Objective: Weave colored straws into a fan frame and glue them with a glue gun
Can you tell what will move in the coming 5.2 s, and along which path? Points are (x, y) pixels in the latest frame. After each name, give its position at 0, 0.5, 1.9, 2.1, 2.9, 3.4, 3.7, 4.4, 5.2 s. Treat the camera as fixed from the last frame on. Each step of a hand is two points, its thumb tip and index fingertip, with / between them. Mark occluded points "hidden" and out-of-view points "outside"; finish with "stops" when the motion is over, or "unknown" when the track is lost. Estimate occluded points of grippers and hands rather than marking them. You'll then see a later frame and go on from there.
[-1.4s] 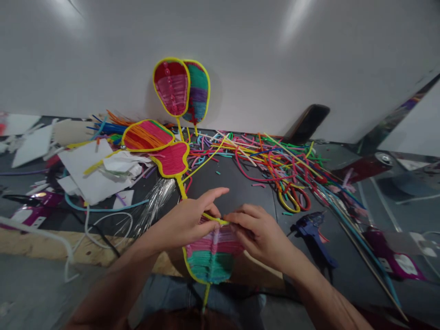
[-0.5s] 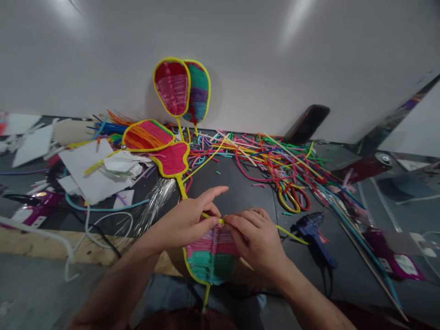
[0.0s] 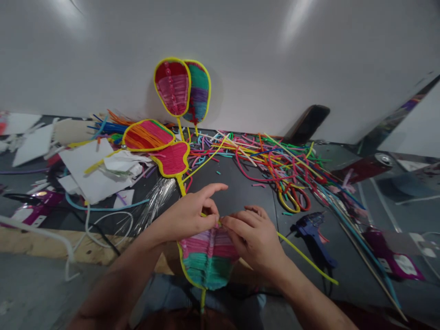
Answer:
pink and teal woven fan with yellow rim: (209, 254) (209, 251) (209, 250) (208, 248) (208, 248) (207, 248) (208, 249) (210, 246) (205, 245)
left hand: (215, 218)/(228, 189) (211, 217)/(222, 204) (216, 222)/(222, 215) (216, 222)/(220, 211) (216, 222)/(221, 208) (216, 219)/(226, 186) (216, 220)/(229, 191) (219, 218)/(230, 205) (218, 217)/(226, 213)
right hand: (231, 224)/(220, 223) (236, 223)/(235, 205) (240, 224)/(234, 221) (240, 223)/(235, 219) (240, 224)/(234, 221) (238, 224)/(231, 223) (239, 224)/(231, 223) (242, 223)/(235, 221) (237, 229)/(232, 214)

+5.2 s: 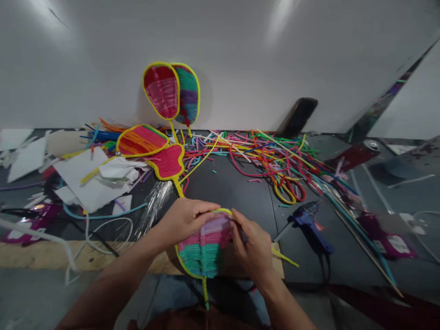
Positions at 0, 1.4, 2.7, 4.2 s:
blue hot glue gun: (305, 219) (305, 219) (305, 219) (359, 235)
left hand: (214, 214)/(223, 211) (203, 185)/(217, 174) (219, 206)/(218, 202) (221, 208)/(219, 208)
right hand: (234, 225)/(228, 210) (239, 217)/(234, 206) (222, 210)/(221, 197) (340, 243)/(333, 244)

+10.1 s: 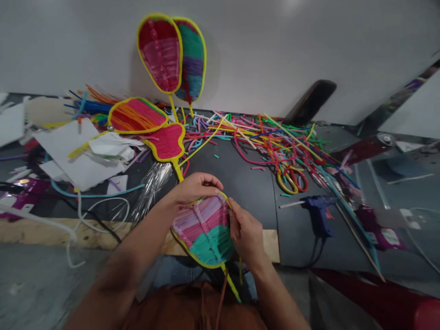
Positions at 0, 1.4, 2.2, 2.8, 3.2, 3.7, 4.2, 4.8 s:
blue hot glue gun: (316, 208) (316, 208) (316, 208) (316, 208) (316, 208) (320, 207) (315, 231) (260, 222)
left hand: (221, 194)/(222, 190) (223, 195)/(223, 191) (224, 205)/(227, 193) (220, 204)/(223, 202) stops
right hand: (234, 212)/(226, 198) (234, 215)/(226, 202) (226, 215)/(221, 201) (225, 216)/(221, 203) (247, 216)/(245, 200) (314, 215)/(324, 206) (315, 240)/(299, 234) (262, 236)/(249, 236)

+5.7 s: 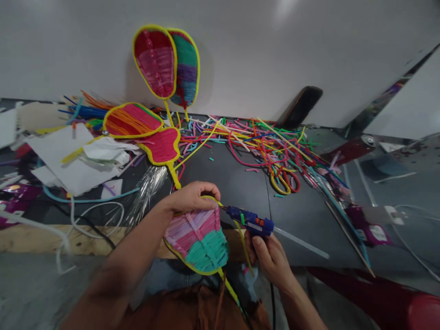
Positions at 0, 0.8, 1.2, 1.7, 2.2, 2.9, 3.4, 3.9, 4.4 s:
pink and teal woven fan with yellow rim: (199, 237) (199, 237) (200, 238) (200, 238) (201, 236) (204, 234) (205, 239) (195, 234) (225, 215)
blue hot glue gun: (252, 223) (298, 206) stops
left hand: (217, 206)/(218, 202) (217, 206)/(217, 202) (219, 208)/(218, 203) (218, 208)/(218, 203) (218, 205)/(220, 197) (217, 197)/(220, 180) (213, 216)/(227, 180) (203, 204)/(221, 173) (195, 194)/(190, 149)
right hand: (253, 237)/(245, 240) (298, 215)/(303, 203) (231, 218)/(224, 211) (228, 216)/(220, 213) (224, 221)/(218, 210) (225, 223)/(221, 208) (223, 223)/(217, 210) (211, 214)/(203, 203) (237, 201)/(235, 191)

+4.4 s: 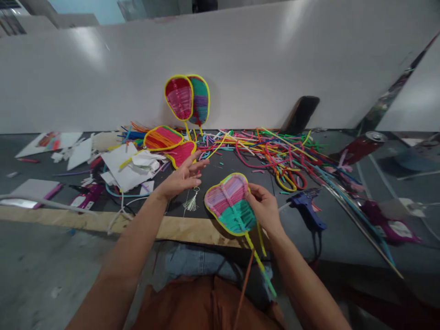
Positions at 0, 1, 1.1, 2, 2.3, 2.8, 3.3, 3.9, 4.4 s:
pink and teal woven fan with yellow rim: (232, 205) (240, 218) (240, 217) (242, 227) (243, 228) (241, 229) (237, 228) (233, 225) (231, 225)
crumpled white tissue: (146, 162) (146, 162) (146, 162) (152, 163) (150, 164) (161, 164) (157, 165) stops
left hand: (205, 183)/(203, 152) (195, 181)/(187, 167) (192, 185)/(184, 166) (151, 166)/(149, 152) (143, 158)/(144, 151) (160, 160)/(156, 156) (195, 178)/(195, 164) (206, 186)/(204, 176) (208, 187)/(206, 183)
right hand: (241, 192)/(241, 186) (255, 203)/(256, 195) (256, 203)/(256, 196) (257, 210)/(258, 202) (259, 211)/(260, 204) (257, 212)/(257, 204) (254, 212)/(254, 204) (250, 211)/(249, 203) (248, 211)/(247, 203)

